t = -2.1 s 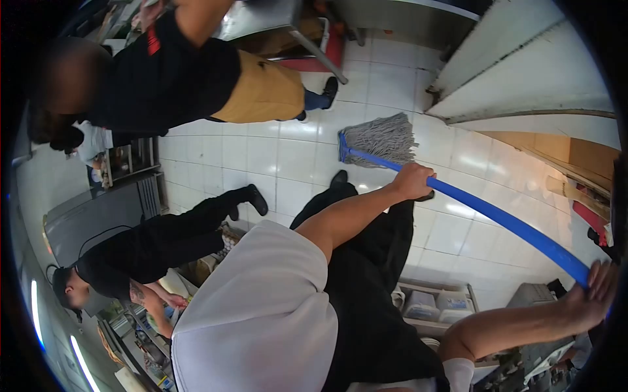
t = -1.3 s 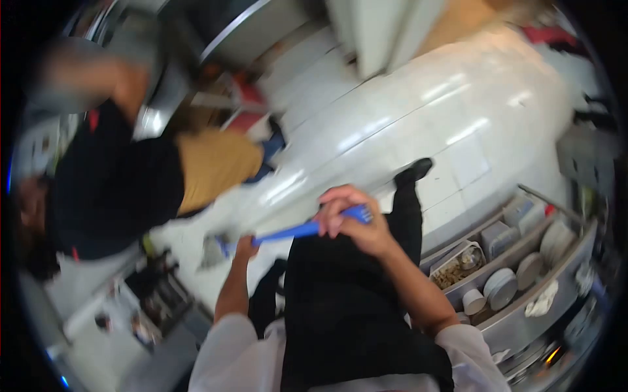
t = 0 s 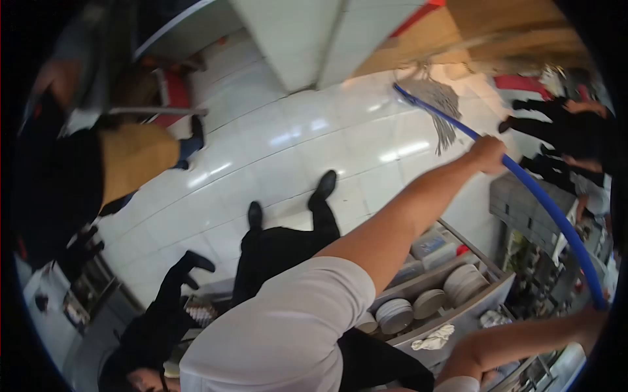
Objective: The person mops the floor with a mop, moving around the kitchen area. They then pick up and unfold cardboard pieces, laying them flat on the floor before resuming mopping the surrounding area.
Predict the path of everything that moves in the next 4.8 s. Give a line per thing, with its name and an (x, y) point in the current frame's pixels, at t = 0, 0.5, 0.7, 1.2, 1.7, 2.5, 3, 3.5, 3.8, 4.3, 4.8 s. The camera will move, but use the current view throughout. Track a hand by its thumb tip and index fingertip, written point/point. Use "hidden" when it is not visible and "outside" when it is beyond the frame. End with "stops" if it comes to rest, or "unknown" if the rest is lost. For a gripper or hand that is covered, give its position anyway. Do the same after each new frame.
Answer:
blue-handled string mop: (471, 133) (243, 218) (184, 243) (211, 241) (223, 153) (224, 116) (237, 122) (248, 127) (254, 130) (218, 94) (165, 98)

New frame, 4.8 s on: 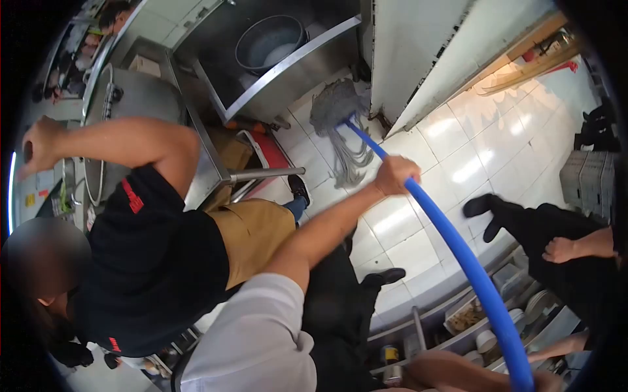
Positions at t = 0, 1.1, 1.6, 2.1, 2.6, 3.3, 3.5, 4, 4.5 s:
blue-handled string mop: (391, 163) (361, 117) (401, 114) (468, 118) (607, 186) (609, 152) hidden (587, 142) (580, 145)
left hand: (418, 177)/(411, 178) (371, 103)/(369, 104) (439, 148)/(434, 147) (425, 130)/(421, 126) (570, 184)/(566, 188) (593, 161)/(588, 156) (596, 155)/(594, 142) unknown

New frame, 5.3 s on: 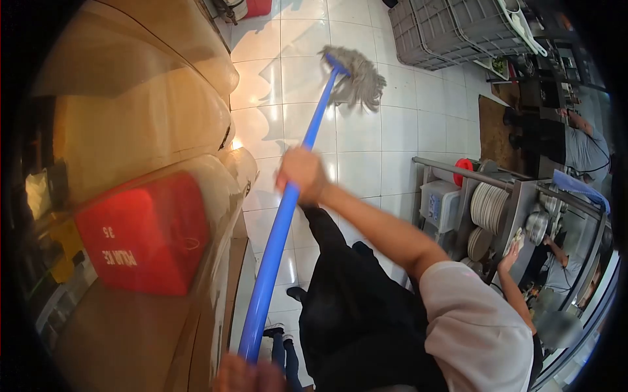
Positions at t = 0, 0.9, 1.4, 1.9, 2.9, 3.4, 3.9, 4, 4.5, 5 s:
blue-handled string mop: (307, 147) (285, 105) (321, 77) (352, 162) (389, 115) (403, 97) (458, 89) (459, 102) (397, 114) (453, 95)
left hand: outside/(247, 387) (233, 339)/(254, 343) (291, 184)/(287, 180) outside unknown
right hand: (281, 176)/(294, 178) (268, 145)/(278, 146) (315, 91)/(319, 85) (298, 209)/(305, 208) unknown

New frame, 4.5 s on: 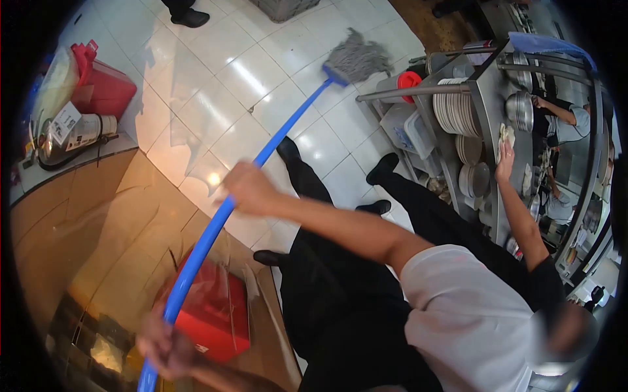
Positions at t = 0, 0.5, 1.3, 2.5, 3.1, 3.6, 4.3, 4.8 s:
blue-handled string mop: (260, 162) (311, 70) (275, 38) (221, 226) (306, 384) (321, 384) (393, 383) (389, 380)
left hand: (150, 343)/(165, 340) (185, 202)/(211, 205) (33, 272)/(86, 301) unknown
right hand: (223, 204)/(237, 192) (288, 106)/(294, 104) (230, 91)/(242, 85) (203, 187)/(204, 178) unknown

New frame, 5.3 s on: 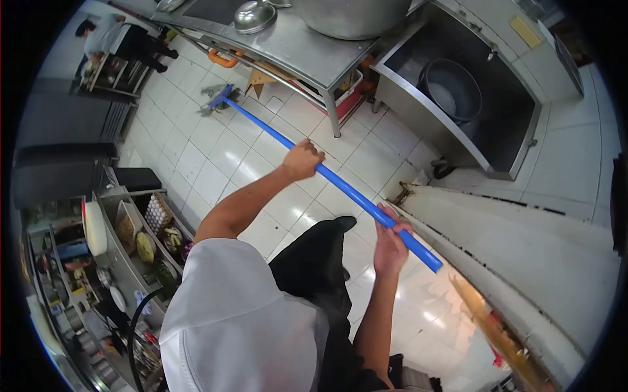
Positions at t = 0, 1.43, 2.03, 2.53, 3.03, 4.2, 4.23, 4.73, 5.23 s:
blue-handled string mop: (302, 155) (198, 147) (131, 120) (182, 154) hidden (306, 195) (305, 189) (291, 177) (296, 198)
left hand: (314, 163)/(317, 160) (235, 160)/(235, 156) (169, 126)/(165, 126) (223, 198)/(225, 195) unknown
right hand: (393, 230)/(397, 228) (164, 250)/(173, 255) (91, 221)/(97, 225) unknown

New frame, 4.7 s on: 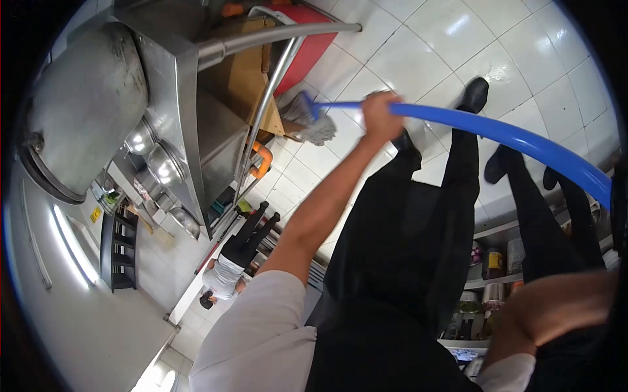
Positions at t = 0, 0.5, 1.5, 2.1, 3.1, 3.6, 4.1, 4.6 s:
blue-handled string mop: (392, 109) (440, 114) hidden hidden (256, 262) (242, 294) (299, 350) (311, 29)

